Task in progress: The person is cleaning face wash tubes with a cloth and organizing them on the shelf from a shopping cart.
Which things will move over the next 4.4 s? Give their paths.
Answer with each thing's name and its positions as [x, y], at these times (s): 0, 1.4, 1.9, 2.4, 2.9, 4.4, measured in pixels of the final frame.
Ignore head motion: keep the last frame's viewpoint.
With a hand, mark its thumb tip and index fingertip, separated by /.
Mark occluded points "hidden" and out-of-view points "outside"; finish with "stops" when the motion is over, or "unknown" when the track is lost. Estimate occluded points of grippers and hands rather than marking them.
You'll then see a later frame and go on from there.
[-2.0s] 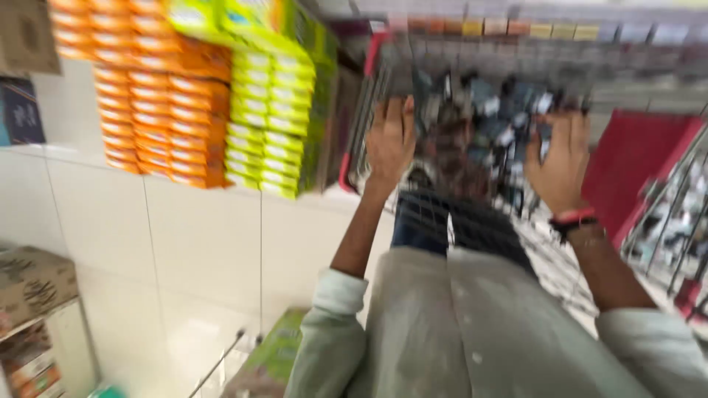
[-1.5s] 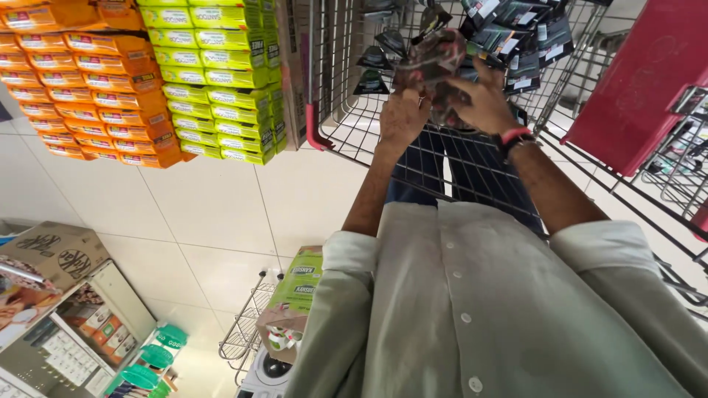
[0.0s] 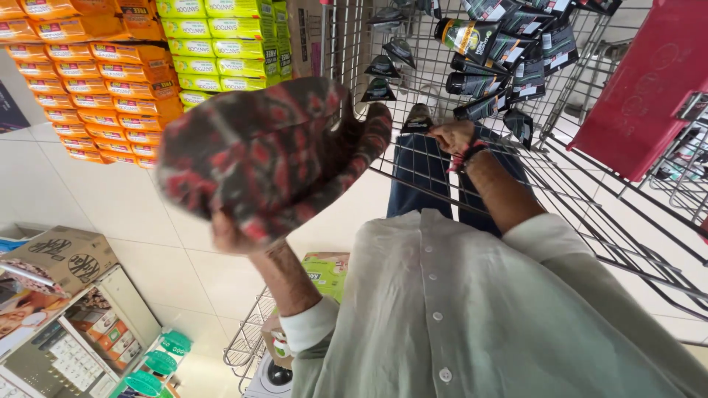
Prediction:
grey cloth with red pattern: [265, 155] [438, 132] [447, 157] [437, 144] [434, 141] [481, 122]
black Garnier Men face wash tube: [418, 119] [484, 116] [492, 117] [509, 150] [494, 167] [536, 112]
left hand: [233, 214]/[223, 192] [463, 136]/[463, 128] [462, 140]/[462, 130] [446, 120]/[452, 119] [439, 108]/[439, 94] [503, 146]/[495, 119]
right hand: [439, 131]/[434, 130] [495, 180]/[503, 170] [493, 187]/[501, 171] [533, 164]/[544, 113] [493, 205]/[525, 163] [518, 167]/[505, 133]

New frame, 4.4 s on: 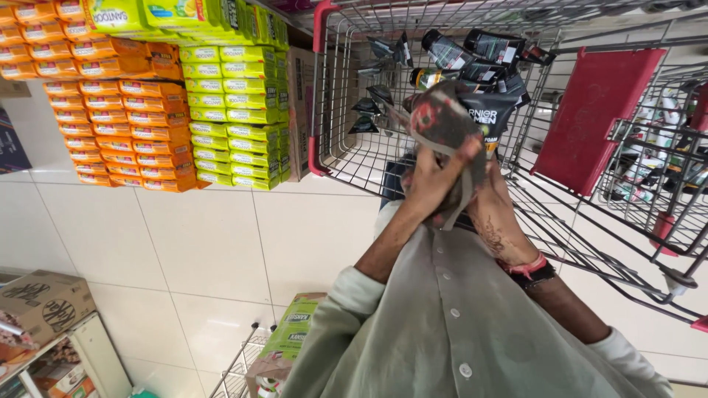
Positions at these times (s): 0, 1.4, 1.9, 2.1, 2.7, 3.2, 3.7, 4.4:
grey cloth with red pattern: [445, 133] [448, 135] [426, 141] [430, 150] [471, 150] [454, 140] [488, 138] [439, 121]
black Garnier Men face wash tube: [487, 122] [488, 160] [482, 170] [482, 177] [469, 190] [467, 206] [532, 122] [504, 158]
left hand: [463, 150]/[457, 132] [467, 130]/[468, 115] [441, 127]/[442, 117] [425, 139]/[438, 138] [425, 178]/[456, 160] [456, 126]/[449, 121] [489, 159]/[470, 121] [445, 123]/[433, 101]
right hand: [476, 165]/[466, 143] [481, 170]/[468, 190] [505, 187]/[469, 173] [509, 195]/[465, 176] [493, 195]/[449, 192] [478, 205]/[469, 178] [512, 166]/[491, 142] [541, 169]/[478, 142]

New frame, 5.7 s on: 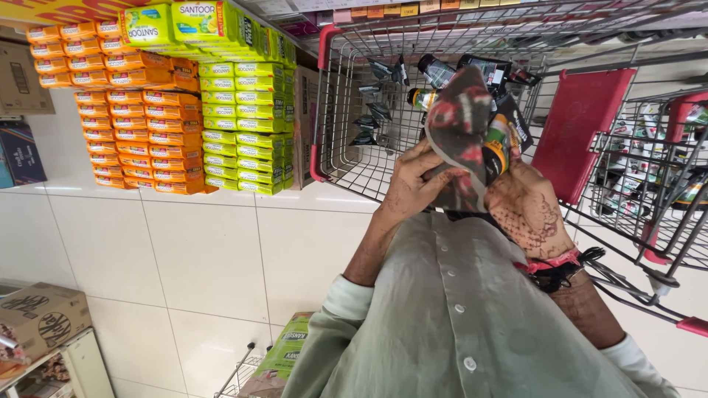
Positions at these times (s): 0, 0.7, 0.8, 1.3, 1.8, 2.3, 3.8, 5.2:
grey cloth with red pattern: [459, 133] [446, 143] [444, 142] [455, 189] [458, 184] [430, 145] hidden hidden
black Garnier Men face wash tube: [501, 142] [506, 134] [507, 135] [514, 137] [513, 136] [516, 137] hidden hidden
left hand: [458, 175]/[462, 155] [476, 176]/[464, 156] [461, 162]/[456, 149] [442, 150]/[452, 134] [454, 175]/[455, 157] [434, 168]/[436, 141] unknown
right hand: [511, 159]/[489, 146] [504, 156]/[483, 158] [509, 160]/[488, 159] [515, 150]/[512, 129] [524, 148]/[505, 138] [541, 132]/[514, 123] unknown

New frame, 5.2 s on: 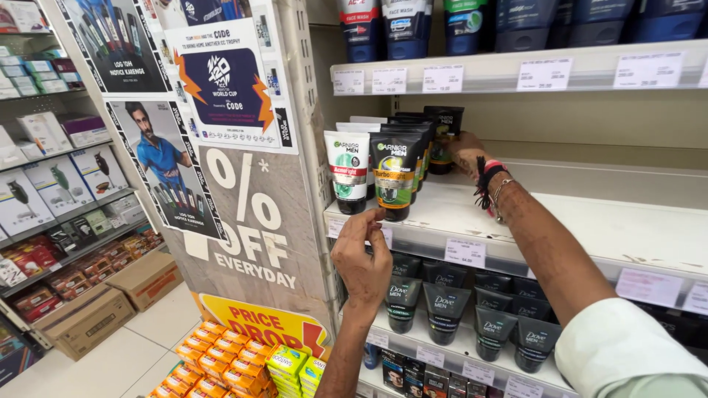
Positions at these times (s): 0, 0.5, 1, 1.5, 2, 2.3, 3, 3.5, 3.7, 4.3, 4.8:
left hand: [373, 228]/[379, 212] [360, 225]/[365, 212] [374, 214]/[368, 196] [376, 213]/[374, 196] [378, 283]/[379, 269] [409, 382]/[412, 375] outside outside outside outside outside
right hand: [449, 145]/[455, 157] [437, 130]/[433, 138] [433, 137]/[429, 130] [438, 141]/[434, 141] [492, 223]/[500, 198] outside outside outside outside outside outside

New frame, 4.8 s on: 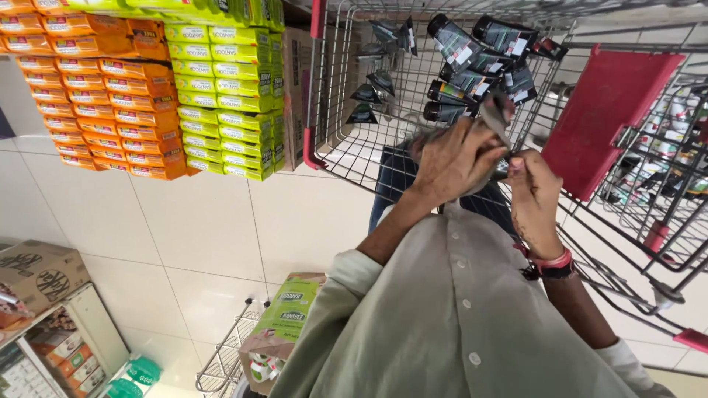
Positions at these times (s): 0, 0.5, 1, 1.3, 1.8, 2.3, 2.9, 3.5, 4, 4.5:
grey cloth with red pattern: [470, 138] [460, 136] [481, 137] [492, 133] [467, 140] [495, 147] [499, 161] [511, 164] [479, 162] [428, 362]
black Garnier Men face wash tube: [498, 160] [489, 167] [481, 173] [507, 159] [485, 162] [511, 157] [550, 150] [530, 140] [522, 136] [471, 73]
left hand: [501, 155]/[491, 128] [520, 145]/[511, 114] [489, 104]/[479, 84] [506, 143]/[496, 108] [457, 94]/[464, 93] [499, 167]/[505, 125] [483, 180]/[479, 157] [493, 166]/[489, 147] [461, 136]/[445, 103] [463, 123]/[444, 68]
right hand: [515, 157]/[508, 169] [515, 158]/[497, 165] [515, 152]/[503, 164] [529, 136]/[520, 138] [515, 133]/[498, 125] [523, 121]/[492, 95] [567, 117]/[544, 109] [573, 106]/[532, 110] [588, 98]/[550, 93] [484, 137]/[529, 64]

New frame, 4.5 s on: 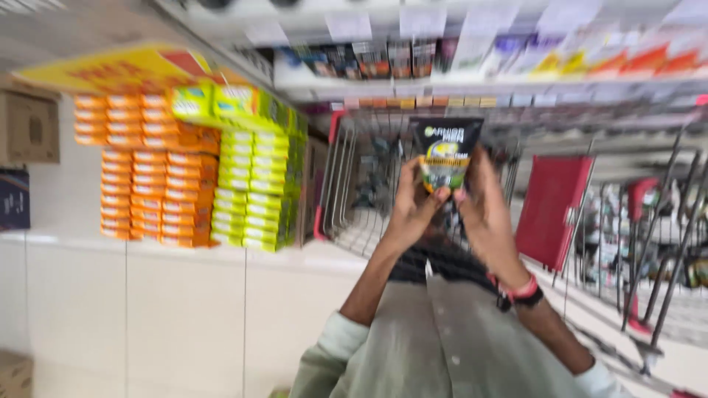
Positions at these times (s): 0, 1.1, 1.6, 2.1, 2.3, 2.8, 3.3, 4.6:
grey cloth with red pattern: [445, 221] [445, 221] [445, 221] [445, 221] [445, 221] [445, 221] [445, 221] [444, 160]

